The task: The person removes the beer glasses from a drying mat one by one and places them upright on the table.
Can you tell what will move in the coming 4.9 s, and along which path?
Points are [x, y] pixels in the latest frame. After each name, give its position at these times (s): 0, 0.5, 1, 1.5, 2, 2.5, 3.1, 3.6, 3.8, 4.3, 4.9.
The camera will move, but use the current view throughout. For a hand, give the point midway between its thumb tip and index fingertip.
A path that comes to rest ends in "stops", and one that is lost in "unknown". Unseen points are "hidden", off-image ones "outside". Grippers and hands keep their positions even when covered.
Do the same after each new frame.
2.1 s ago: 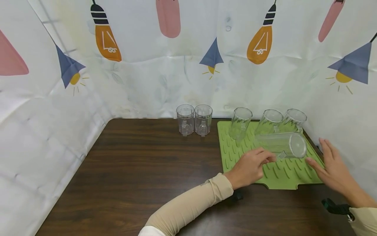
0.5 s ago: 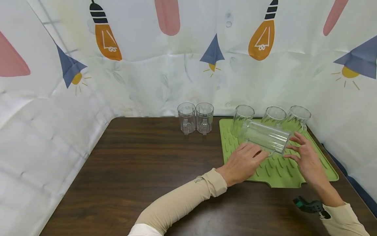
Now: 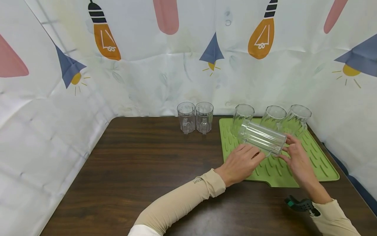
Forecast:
clear beer glass with handle: [263, 138] [261, 139] [260, 139] [260, 137] [265, 132] [264, 128] [259, 127] [256, 126] [254, 126] [250, 125] [247, 124]
left hand: [258, 157] [257, 159] [255, 158] [253, 156] [243, 143] [233, 139] [235, 140] [234, 139] [233, 139] [229, 137] [228, 135]
right hand: [282, 138] [276, 139] [271, 141] [272, 139] [276, 134] [276, 130] [271, 128] [268, 127] [266, 127] [263, 127] [261, 126]

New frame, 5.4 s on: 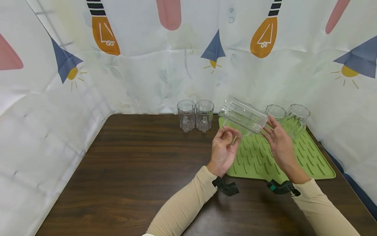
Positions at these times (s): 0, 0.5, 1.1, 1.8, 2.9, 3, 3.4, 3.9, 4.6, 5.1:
clear beer glass with handle: [244, 116] [237, 106] [227, 96] [207, 90] [163, 89] [160, 90] [158, 96] [162, 104] [166, 113] [169, 115]
left hand: [224, 130] [215, 122] [207, 112] [190, 106] [151, 102] [149, 103] [148, 108] [152, 115] [157, 123] [159, 125]
right hand: [269, 121] [285, 123] [304, 134] [306, 150] [304, 161] stops

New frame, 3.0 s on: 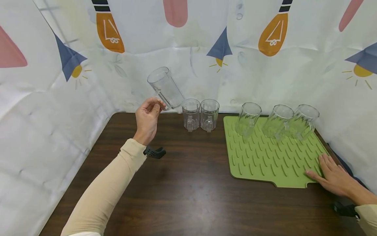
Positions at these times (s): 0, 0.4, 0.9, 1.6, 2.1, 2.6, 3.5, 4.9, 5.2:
clear beer glass with handle: [166, 88] [162, 95] [167, 103] [171, 112] [173, 114] stops
left hand: [154, 102] [152, 107] [156, 114] [161, 122] [163, 124] [163, 126] [152, 109] [209, 99] [222, 98]

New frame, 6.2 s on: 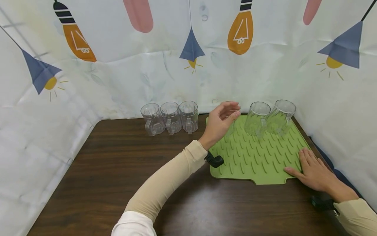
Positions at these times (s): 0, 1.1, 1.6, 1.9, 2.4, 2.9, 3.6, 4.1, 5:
left hand: [234, 108] [274, 127] [280, 127] [277, 127] [278, 126] [282, 127] unknown

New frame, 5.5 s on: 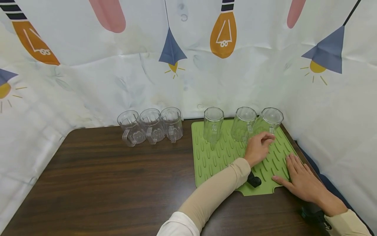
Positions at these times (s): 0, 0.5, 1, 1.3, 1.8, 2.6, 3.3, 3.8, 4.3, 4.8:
clear beer glass with handle: [268, 124] [274, 129] [287, 133] [294, 137] [300, 140] [297, 144] [278, 138] [263, 135] [249, 136] [235, 140]
left hand: [271, 139] [275, 143] [285, 149] [290, 153] [291, 156] [282, 157] [256, 150] [245, 149] [230, 152] [220, 158]

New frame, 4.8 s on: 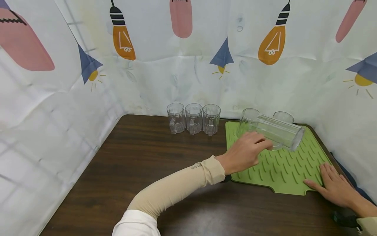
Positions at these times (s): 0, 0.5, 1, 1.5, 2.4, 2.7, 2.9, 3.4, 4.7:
clear beer glass with handle: [277, 132] [263, 131] [255, 128] [251, 126] [248, 127] [248, 127] [247, 127] [245, 128] [240, 132]
left hand: [259, 149] [246, 149] [239, 146] [237, 144] [236, 145] [236, 145] [238, 146] [234, 147] [234, 152]
right hand: [313, 172] [313, 172] [314, 171] [316, 161] [317, 146] [310, 145] [304, 144] [287, 143] [258, 135]

